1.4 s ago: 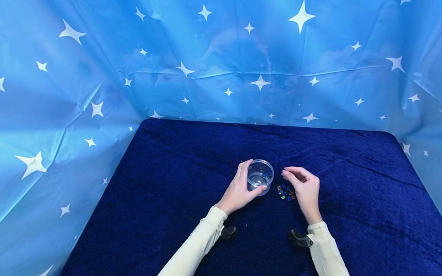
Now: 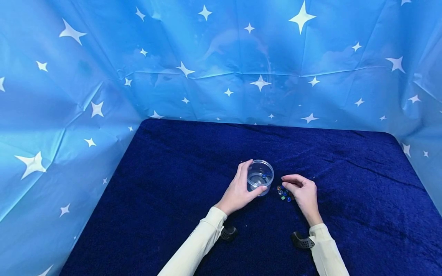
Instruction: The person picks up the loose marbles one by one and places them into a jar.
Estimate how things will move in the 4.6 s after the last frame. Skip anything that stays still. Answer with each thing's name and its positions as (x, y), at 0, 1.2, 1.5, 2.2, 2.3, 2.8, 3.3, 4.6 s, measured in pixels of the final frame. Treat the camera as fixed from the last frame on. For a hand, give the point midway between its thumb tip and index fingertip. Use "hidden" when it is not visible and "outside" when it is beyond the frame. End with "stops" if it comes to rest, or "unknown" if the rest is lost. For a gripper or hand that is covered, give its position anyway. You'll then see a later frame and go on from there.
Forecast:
blue glass marble: hidden hidden hidden hidden hidden (279, 184) (280, 182) (284, 176)

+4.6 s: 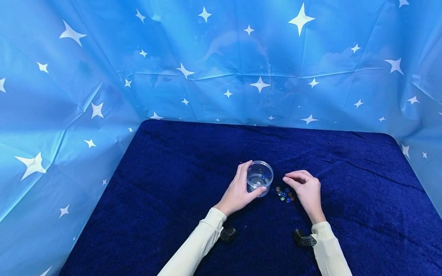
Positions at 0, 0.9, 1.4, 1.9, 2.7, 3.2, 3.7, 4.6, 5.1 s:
blue glass marble: (284, 177) (275, 174) (271, 172) (268, 170) (266, 170) (265, 171) stops
right hand: (267, 172) (258, 169) (255, 168) (252, 167) (250, 167) (249, 167) stops

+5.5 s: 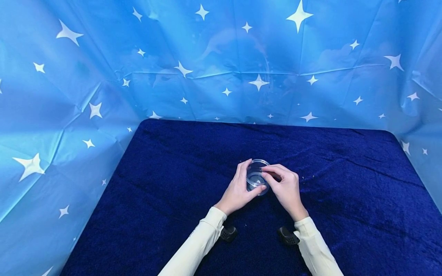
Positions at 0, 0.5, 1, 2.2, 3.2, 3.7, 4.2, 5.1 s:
blue glass marble: (262, 171) (264, 175) (267, 179) stops
right hand: (246, 167) (247, 168) (250, 168) (259, 171) (262, 177) (258, 179) (258, 179) (260, 176)

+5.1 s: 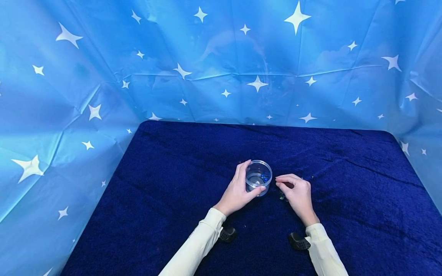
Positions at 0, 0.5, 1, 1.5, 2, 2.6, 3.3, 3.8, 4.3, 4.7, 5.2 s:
amber glass marble: (276, 181) (276, 176) (274, 169) (267, 166) (261, 167) (259, 167) (258, 167) (258, 167) (258, 167) hidden hidden
right hand: (259, 177) (259, 171) (258, 166) (251, 164) (247, 164) (243, 165) stops

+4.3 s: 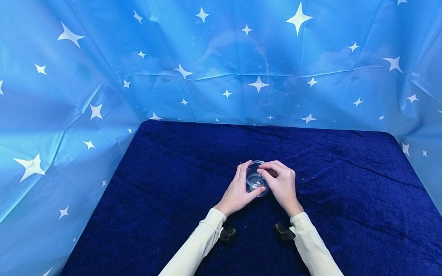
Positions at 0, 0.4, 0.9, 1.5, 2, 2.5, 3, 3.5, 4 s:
right hand: (243, 165) (243, 164) (244, 164) (245, 165) (252, 165) (261, 165) (268, 171) (268, 175) (267, 179)

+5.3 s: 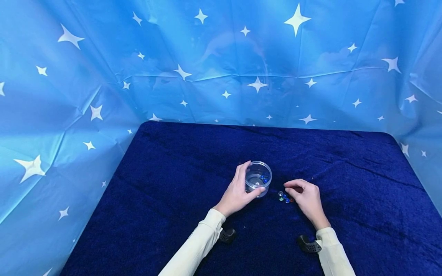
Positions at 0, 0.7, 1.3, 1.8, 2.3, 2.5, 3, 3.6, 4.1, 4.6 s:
clear greenish glass marble: (285, 188) (286, 176) (272, 170) (259, 170) (257, 171) (257, 171) (256, 171) (256, 171) (256, 171) hidden
right hand: (267, 182) (269, 172) (256, 166) (245, 166) (243, 168) stops

